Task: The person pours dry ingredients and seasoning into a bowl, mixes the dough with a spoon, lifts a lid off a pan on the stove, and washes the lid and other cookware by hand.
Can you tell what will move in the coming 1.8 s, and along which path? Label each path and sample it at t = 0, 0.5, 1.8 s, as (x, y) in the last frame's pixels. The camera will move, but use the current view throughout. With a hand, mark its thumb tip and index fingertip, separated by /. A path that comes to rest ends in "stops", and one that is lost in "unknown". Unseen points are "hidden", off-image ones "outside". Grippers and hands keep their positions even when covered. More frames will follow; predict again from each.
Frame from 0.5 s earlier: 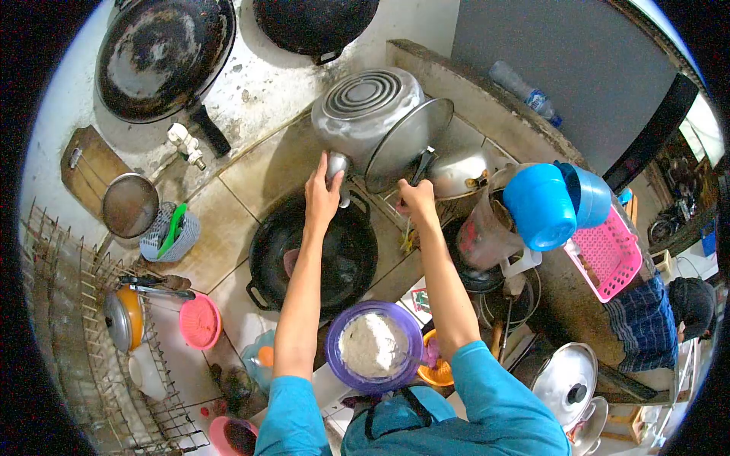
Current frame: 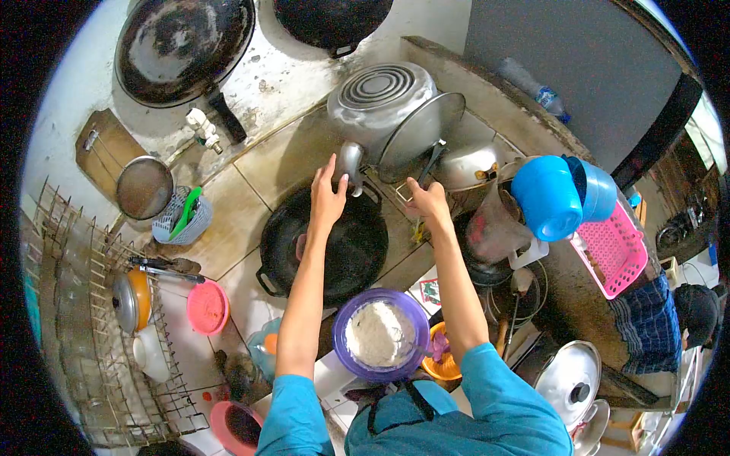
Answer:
left hand: (345, 176)/(335, 157) (285, 295)/(282, 279) (341, 353)/(337, 347)
right hand: (410, 180)/(416, 189) (414, 242)/(416, 241) (427, 341)/(431, 351)

